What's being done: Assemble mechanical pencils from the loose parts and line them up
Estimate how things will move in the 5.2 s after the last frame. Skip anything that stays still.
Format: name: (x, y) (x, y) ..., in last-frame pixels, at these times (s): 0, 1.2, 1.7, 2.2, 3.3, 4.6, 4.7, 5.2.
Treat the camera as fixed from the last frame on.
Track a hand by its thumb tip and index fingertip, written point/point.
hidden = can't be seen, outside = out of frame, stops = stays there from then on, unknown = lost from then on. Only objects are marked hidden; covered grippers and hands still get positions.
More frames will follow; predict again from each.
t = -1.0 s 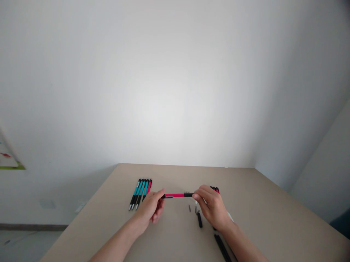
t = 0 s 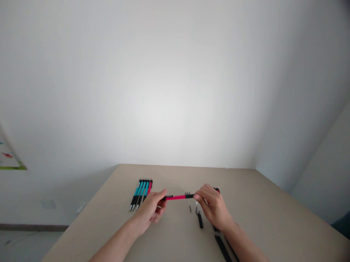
red pencil with black grip: (179, 197) (171, 197) (157, 193) (154, 193) (161, 192) (155, 193) stops
left hand: (168, 189)/(165, 206) (168, 191)/(166, 184) (143, 183)/(146, 180) (144, 190)/(148, 185) (149, 184)/(150, 181) (147, 188)/(150, 183) (147, 188)/(150, 184) (152, 191)/(155, 186)
right hand: (196, 195)/(197, 203) (181, 208)/(181, 217) (160, 202)/(159, 204) (155, 202)/(156, 205) (162, 199)/(164, 201) (156, 199)/(159, 202) (155, 200)/(158, 202) (155, 202)/(154, 202)

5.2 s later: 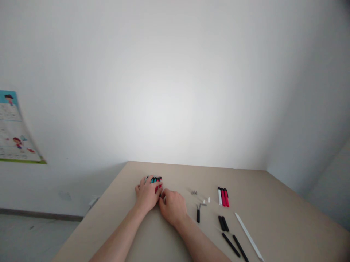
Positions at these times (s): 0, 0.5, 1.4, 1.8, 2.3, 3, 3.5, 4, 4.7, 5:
red pencil barrel with black clip: (227, 197) (227, 197) (227, 197) (227, 197) (227, 197) (227, 197) (229, 193) (190, 208) (183, 203) (184, 205)
left hand: (159, 188)/(162, 184) (157, 187)/(160, 183) (159, 188)/(162, 186) (160, 188)/(163, 186) (161, 189)/(164, 186) (160, 189)/(164, 188) (162, 188)/(166, 186) (187, 213)/(193, 210) (178, 205)/(182, 207) (178, 207)/(182, 207)
right hand: (163, 199)/(161, 199) (165, 198)/(161, 198) (163, 197)/(162, 200) (199, 189)/(198, 192) (223, 195)/(221, 199) (230, 193)/(229, 195) (228, 194)/(231, 201) (192, 207)/(191, 209) (216, 197)/(214, 198) (213, 205)/(211, 206)

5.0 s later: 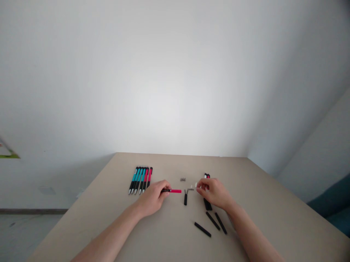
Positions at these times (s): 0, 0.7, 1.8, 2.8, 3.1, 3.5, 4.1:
red pencil barrel with black clip: (172, 191) (173, 191) (173, 192) (179, 191) (176, 186) (172, 191) (174, 199)
thin white refill tube: hidden hidden (224, 207) (188, 192) (175, 187) (167, 185) (172, 192)
left hand: (167, 193)/(171, 193) (170, 192)/(172, 195) (170, 193)/(173, 195) (178, 195)/(182, 192) (176, 191)/(178, 194) (171, 192)/(172, 196) (173, 200)/(173, 204)
right hand: (199, 189)/(198, 191) (210, 178)/(208, 180) (220, 191)/(220, 192) (190, 194)/(190, 197) (181, 206)/(178, 208) (199, 179)/(197, 181) (197, 184)/(193, 182)

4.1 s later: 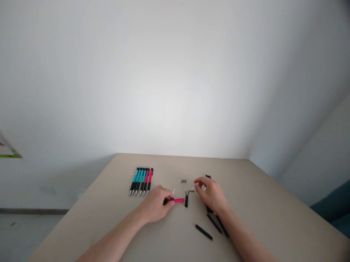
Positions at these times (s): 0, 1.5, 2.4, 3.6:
red pencil barrel with black clip: (175, 200) (173, 192) (176, 193) (169, 195)
thin white refill tube: (173, 194) (168, 204) hidden (175, 194)
small white plastic insert: (193, 188) (184, 191) hidden hidden
left hand: (174, 201)/(174, 205) (169, 195)/(174, 195) (173, 195)/(175, 198) (174, 205)/(172, 198)
right hand: (198, 185)/(194, 184) (186, 190)/(186, 193) (183, 192)/(182, 193) (178, 204)/(173, 205)

